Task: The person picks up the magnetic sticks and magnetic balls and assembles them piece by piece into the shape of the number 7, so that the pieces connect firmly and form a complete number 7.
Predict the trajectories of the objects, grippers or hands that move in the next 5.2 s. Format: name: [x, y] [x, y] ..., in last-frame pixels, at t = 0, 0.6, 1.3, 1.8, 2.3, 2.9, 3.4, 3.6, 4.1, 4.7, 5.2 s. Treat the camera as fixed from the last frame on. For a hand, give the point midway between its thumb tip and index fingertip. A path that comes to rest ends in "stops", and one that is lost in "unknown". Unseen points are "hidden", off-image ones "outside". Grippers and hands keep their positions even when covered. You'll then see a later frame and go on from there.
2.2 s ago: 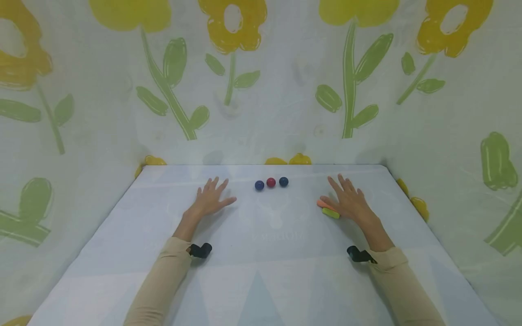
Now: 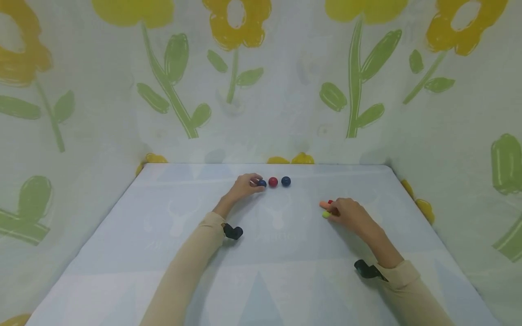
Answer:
dark blue magnetic ball: [262, 185] [262, 186] [262, 190] [264, 195] stops
lime green magnetic stick: [328, 216] [328, 216] [328, 215] [328, 214] [328, 215] [325, 214] [311, 207] [305, 204] [297, 200] [290, 199] [285, 200]
left hand: [262, 184] [262, 186] [262, 191] [264, 196] stops
right hand: [328, 217] [328, 218] [329, 218] [329, 218] [329, 217] [324, 215] [309, 208] [303, 205] [293, 201] [286, 201] [281, 201]

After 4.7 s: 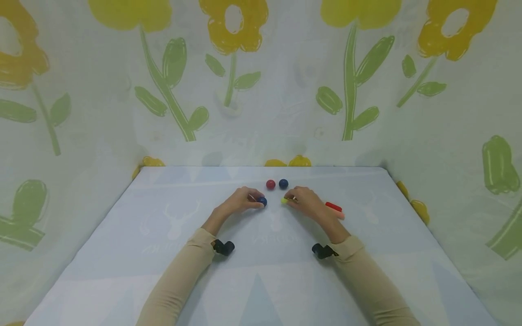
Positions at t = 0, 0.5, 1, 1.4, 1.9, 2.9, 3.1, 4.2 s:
lime green magnetic stick: [288, 201] [283, 202] [281, 201] [279, 202] [276, 202] stops
right hand: [284, 203] [279, 203] [277, 202] [275, 202] [272, 203] [273, 203] [278, 203] [287, 197]

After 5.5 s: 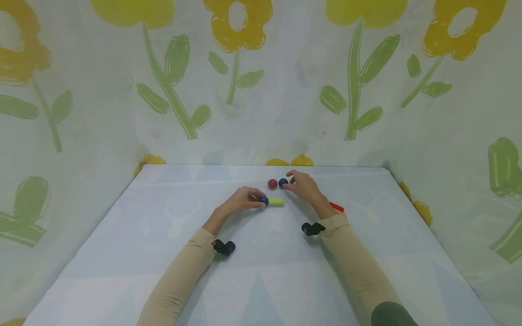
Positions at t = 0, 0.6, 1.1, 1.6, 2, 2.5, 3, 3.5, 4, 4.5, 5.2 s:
dark blue magnetic ball: [283, 183] [282, 182] [283, 183] [284, 184] [284, 186] [286, 189] [287, 190] [289, 194] [290, 195] stops
right hand: [284, 182] [280, 184] [281, 184] [281, 185] [281, 187] [284, 189] [286, 192] [286, 195] [287, 197] stops

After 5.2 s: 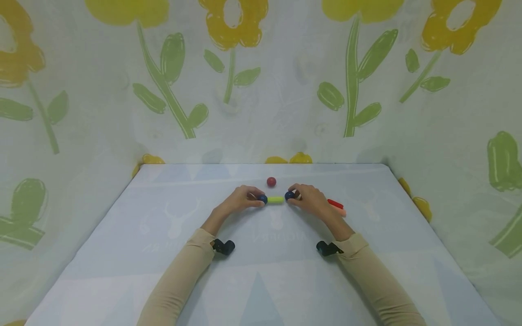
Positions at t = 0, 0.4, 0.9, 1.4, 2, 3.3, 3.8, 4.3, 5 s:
right hand: [287, 197] [287, 198] [287, 199] [287, 200] [286, 201] [298, 200] [307, 201] [319, 203] [326, 207]

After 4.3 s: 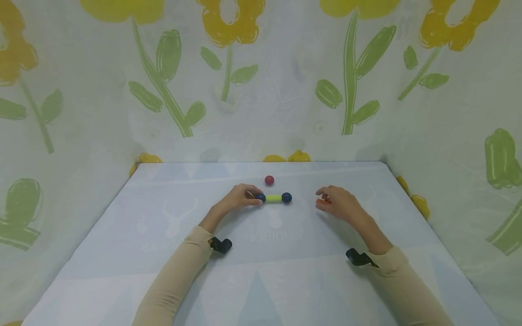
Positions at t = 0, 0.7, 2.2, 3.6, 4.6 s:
long peach magnetic stick: [322, 203] [322, 203] [328, 205] [317, 209] [309, 213]
right hand: [317, 201] [324, 205] [324, 206] [310, 208] [301, 209]

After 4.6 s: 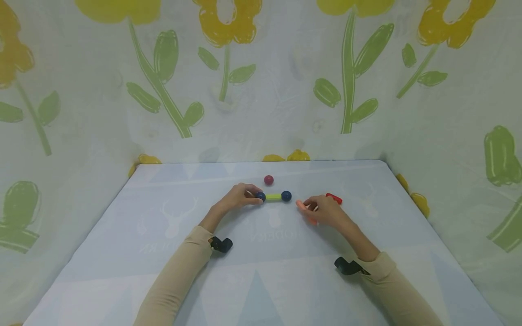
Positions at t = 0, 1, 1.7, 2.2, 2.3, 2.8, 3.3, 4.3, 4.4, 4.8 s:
long peach magnetic stick: [307, 213] [299, 215] [293, 215] [291, 215] [290, 215] stops
right hand: [301, 209] [296, 211] [292, 212] [289, 211] [289, 211] [288, 210] stops

